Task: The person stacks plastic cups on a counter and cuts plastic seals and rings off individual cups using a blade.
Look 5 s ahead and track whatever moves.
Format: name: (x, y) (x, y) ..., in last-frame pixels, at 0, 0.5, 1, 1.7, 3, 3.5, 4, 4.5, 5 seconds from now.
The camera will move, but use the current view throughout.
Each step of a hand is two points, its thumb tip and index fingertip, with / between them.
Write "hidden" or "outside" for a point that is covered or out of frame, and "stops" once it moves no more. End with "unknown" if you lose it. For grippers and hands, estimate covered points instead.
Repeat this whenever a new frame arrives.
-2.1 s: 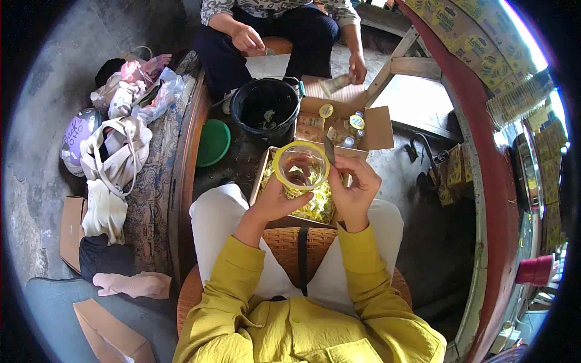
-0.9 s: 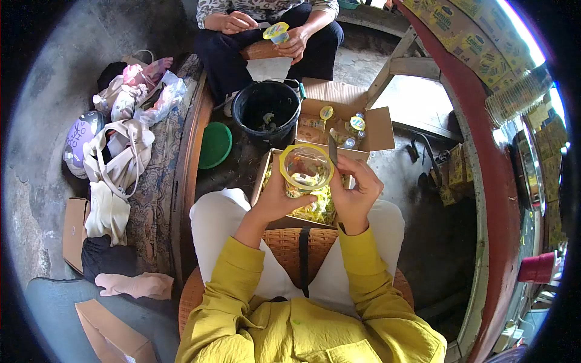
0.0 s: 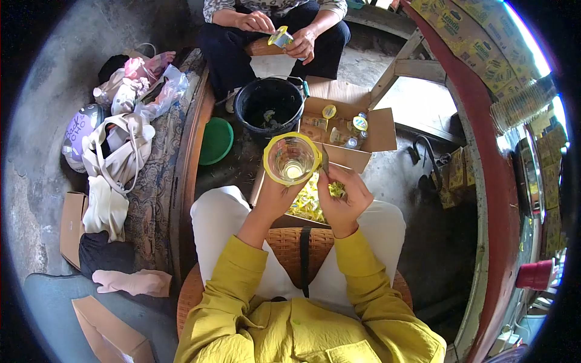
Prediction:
clear plastic cup with yellow rim: (291, 160) (301, 165) (296, 161) (305, 167) (300, 159) (298, 158) (307, 163) (304, 166) (307, 169)
small metal blade: (325, 161) (331, 157) (325, 162) (333, 157) (332, 155) (326, 158) (335, 154) stops
left hand: (308, 177)/(282, 141) (314, 181)/(295, 146) (309, 176)/(287, 145) (318, 184)/(306, 150) (309, 177)/(295, 148) (308, 175)/(299, 151) (313, 183)/(311, 158) (316, 186)/(302, 148) (316, 189)/(306, 153)

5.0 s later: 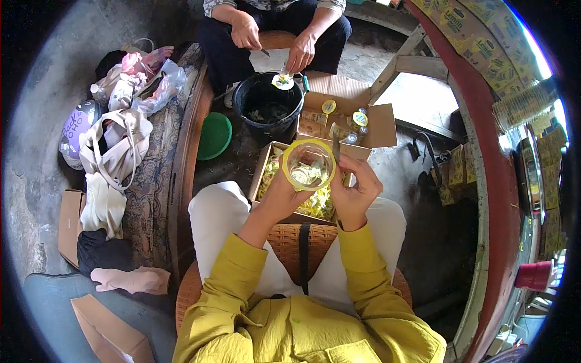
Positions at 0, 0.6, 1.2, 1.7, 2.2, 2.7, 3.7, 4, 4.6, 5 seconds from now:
clear plastic cup with yellow rim: (308, 165) (310, 174) (309, 178) (303, 156) (301, 155) (299, 154) (309, 165) stops
small metal blade: (336, 150) (334, 153) (331, 153) (332, 154) (329, 155) (327, 158) (337, 152) stops
left hand: (317, 186)/(306, 148) (317, 199)/(313, 156) (321, 201)/(312, 156) (316, 178)/(300, 141) (314, 177)/(295, 141) (312, 175)/(289, 141) (315, 186)/(308, 150) (316, 193)/(309, 150) (318, 192)/(308, 150) unknown

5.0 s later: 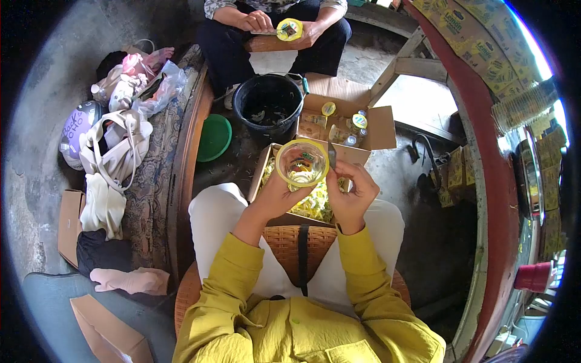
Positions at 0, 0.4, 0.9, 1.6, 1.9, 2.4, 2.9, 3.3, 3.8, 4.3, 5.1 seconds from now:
clear plastic cup with yellow rim: (307, 170) (306, 169) (307, 176) (302, 159) (302, 160) (304, 161) (306, 168) (304, 172) (305, 171) (304, 167) (298, 158)

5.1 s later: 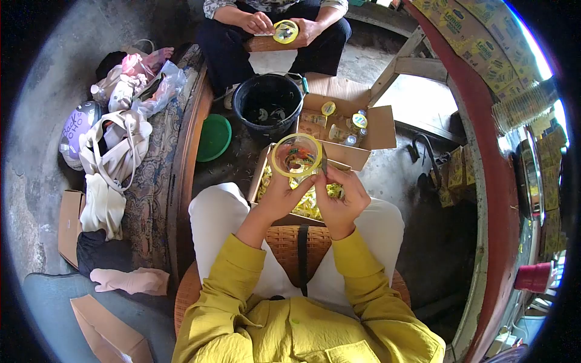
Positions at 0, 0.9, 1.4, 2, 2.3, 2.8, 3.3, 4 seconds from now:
clear plastic cup with yellow rim: (297, 158) (309, 165) (308, 166) (307, 165) (310, 170) (300, 166) (304, 166) (310, 174)
small metal blade: (324, 162) (337, 159) (342, 153) (336, 157) (337, 156) (331, 158) (333, 160) (336, 155)
left hand: (313, 178)/(292, 144) (317, 184)/(308, 152) (317, 190)/(304, 149) (317, 189)/(303, 149) (317, 192)/(306, 152) (316, 187)/(298, 147) (317, 186)/(303, 148) (317, 198)/(311, 155)
right hand: (322, 173)/(328, 168) (331, 169)/(338, 161) stops

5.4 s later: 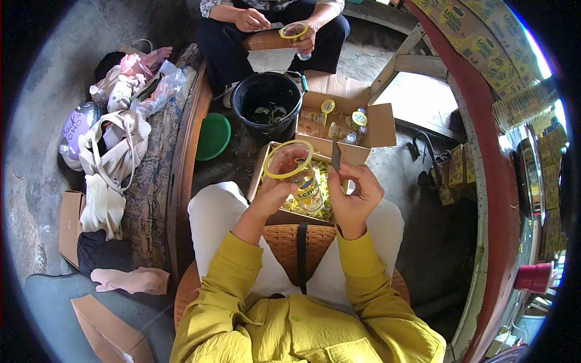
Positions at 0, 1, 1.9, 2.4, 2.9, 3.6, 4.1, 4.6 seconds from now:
clear plastic cup with yellow rim: (296, 172) (295, 162) (300, 164) (298, 165) (295, 161) (306, 170) (295, 172) (297, 169)
small metal blade: (336, 156) hidden (325, 168) (335, 157) (325, 163) (332, 157) (342, 156) (314, 164)
left hand: (298, 188)/(299, 149) (313, 182)/(297, 143) (314, 184)/(301, 149) (312, 186)/(301, 147) (310, 182)/(295, 143) (315, 190)/(302, 149) (284, 171)/(298, 146) (301, 179)/(295, 145)

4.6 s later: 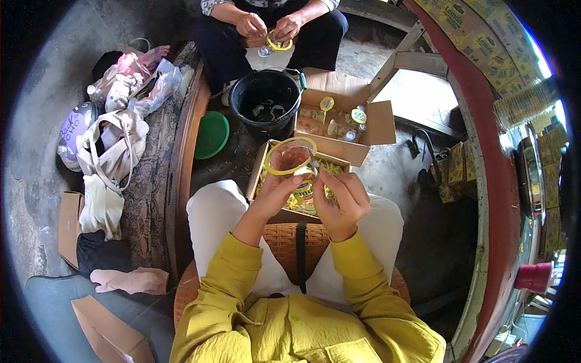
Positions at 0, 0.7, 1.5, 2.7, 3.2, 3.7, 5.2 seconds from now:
small metal blade: (313, 163) (328, 166) (321, 168) (315, 167) (316, 164) (327, 156) (306, 165)
left hand: (300, 178)/(293, 144) (314, 191)/(302, 151) (308, 186)/(293, 145) (307, 182)/(295, 143) (312, 184)/(295, 144) (314, 186)/(301, 147) (306, 177)/(289, 142)
right hand: (321, 176)/(323, 170) (330, 172)/(334, 164) (327, 176)/(329, 170) (324, 176)/(326, 172) (326, 174)/(327, 168) (326, 171)/(332, 165) (322, 178)/(322, 172)

